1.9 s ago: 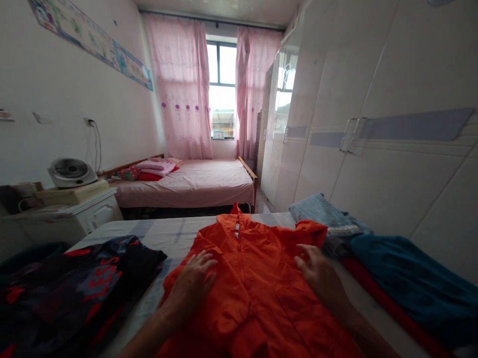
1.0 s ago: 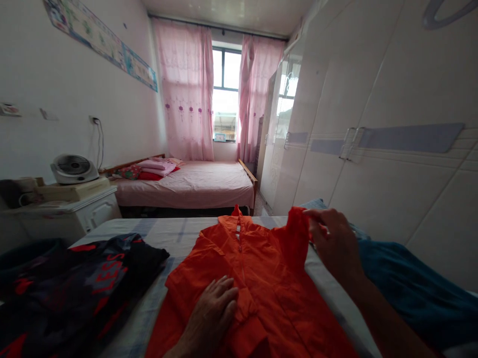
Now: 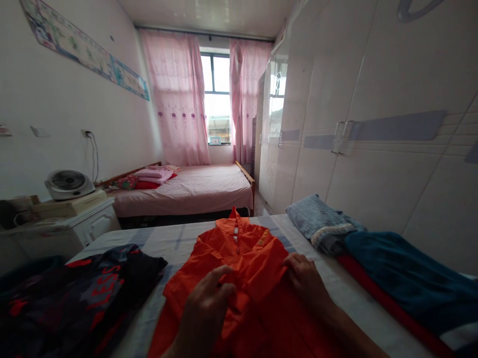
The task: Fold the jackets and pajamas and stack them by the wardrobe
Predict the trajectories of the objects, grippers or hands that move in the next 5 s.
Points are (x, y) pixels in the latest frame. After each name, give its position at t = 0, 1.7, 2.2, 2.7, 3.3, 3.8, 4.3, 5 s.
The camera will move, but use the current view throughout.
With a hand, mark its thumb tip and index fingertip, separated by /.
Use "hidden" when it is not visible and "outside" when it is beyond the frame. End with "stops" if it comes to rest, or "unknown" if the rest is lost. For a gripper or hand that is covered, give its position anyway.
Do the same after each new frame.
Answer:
orange hooded jacket: (246, 293) (230, 276) (230, 272) (230, 266) (226, 278) (231, 278) (233, 281) (245, 321)
right hand: (291, 269)/(283, 269) (236, 216)/(244, 215) unknown

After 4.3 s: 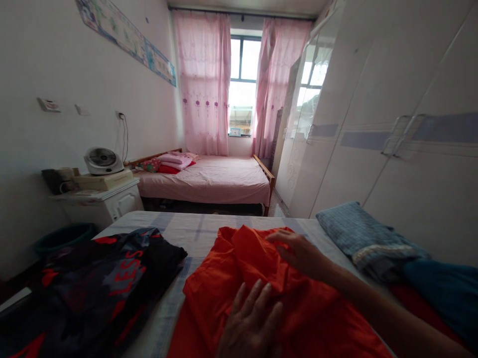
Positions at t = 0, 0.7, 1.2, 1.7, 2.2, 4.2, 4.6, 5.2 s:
orange hooded jacket: (261, 293) (282, 355) outside outside outside hidden hidden hidden
left hand: (281, 341)/(280, 308) (278, 349)/(280, 320) outside outside/(251, 317) outside/(239, 317) (231, 350)/(228, 311) (237, 354)/(237, 329) (240, 356)/(239, 336)
right hand: (279, 251)/(265, 245) (289, 255)/(286, 253) unknown

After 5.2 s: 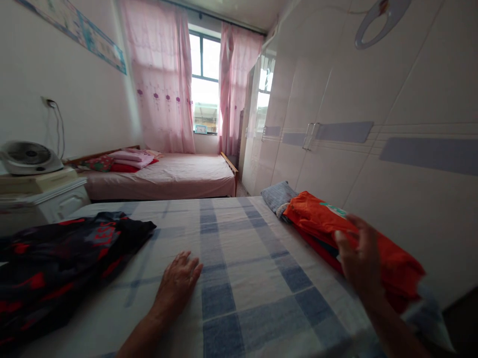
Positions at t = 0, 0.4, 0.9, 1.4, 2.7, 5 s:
black and red patterned jacket: (67, 264) (67, 264) (67, 264) (8, 288) (214, 280) hidden
left hand: (198, 265)/(199, 261) (199, 266)/(199, 260) (196, 266)/(195, 258) (84, 260)/(60, 256) (166, 264)/(160, 246) unknown
right hand: (341, 232)/(348, 216) (257, 239)/(255, 233) (257, 240)/(255, 237) (257, 240)/(255, 236) (261, 235)/(257, 235) unknown

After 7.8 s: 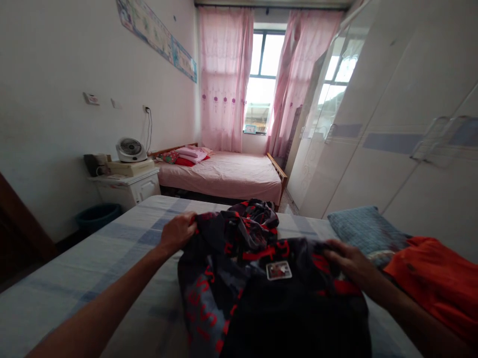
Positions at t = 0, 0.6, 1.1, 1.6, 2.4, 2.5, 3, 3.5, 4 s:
black and red patterned jacket: (269, 283) (256, 270) (251, 264) (244, 300) (248, 326) (242, 318) (244, 269) (243, 263) (250, 275)
left hand: (194, 223)/(198, 221) (243, 276)/(246, 254) (234, 259)/(242, 254) (160, 322)/(164, 325) unknown
right hand: (322, 251)/(316, 251) (321, 271)/(322, 258) (351, 237)/(341, 233) (340, 350)/(330, 347) outside/(351, 344) (364, 338)/(341, 314) (259, 221)/(265, 226) (266, 205)/(267, 206) (292, 238)/(296, 234)

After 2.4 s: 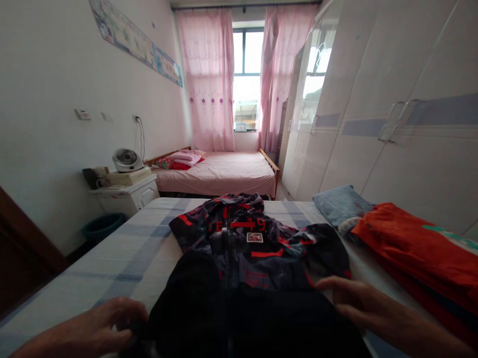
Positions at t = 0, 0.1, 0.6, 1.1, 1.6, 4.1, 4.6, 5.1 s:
black and red patterned jacket: (246, 278) (242, 274) (244, 248) (242, 245) (249, 251) (251, 257) stops
right hand: (334, 292)/(318, 277) (324, 270)/(313, 261) (253, 207)/(259, 212) (258, 195)/(259, 195) (281, 219)/(285, 216) unknown

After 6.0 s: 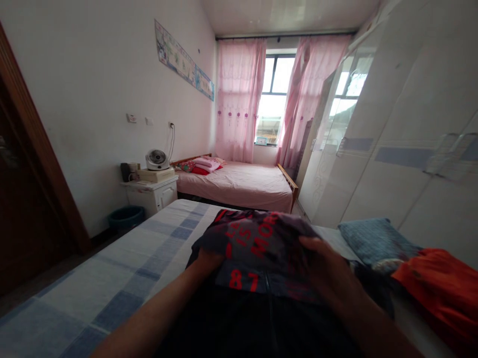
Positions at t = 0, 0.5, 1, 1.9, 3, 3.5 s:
black and red patterned jacket: (265, 283) (273, 290) (268, 291) (269, 288) (266, 289) (268, 285)
right hand: (294, 242)/(290, 238) (292, 305)/(285, 300) (307, 306)/(301, 295) (385, 312)/(388, 318) (319, 342)/(305, 329) (328, 286)/(317, 272)

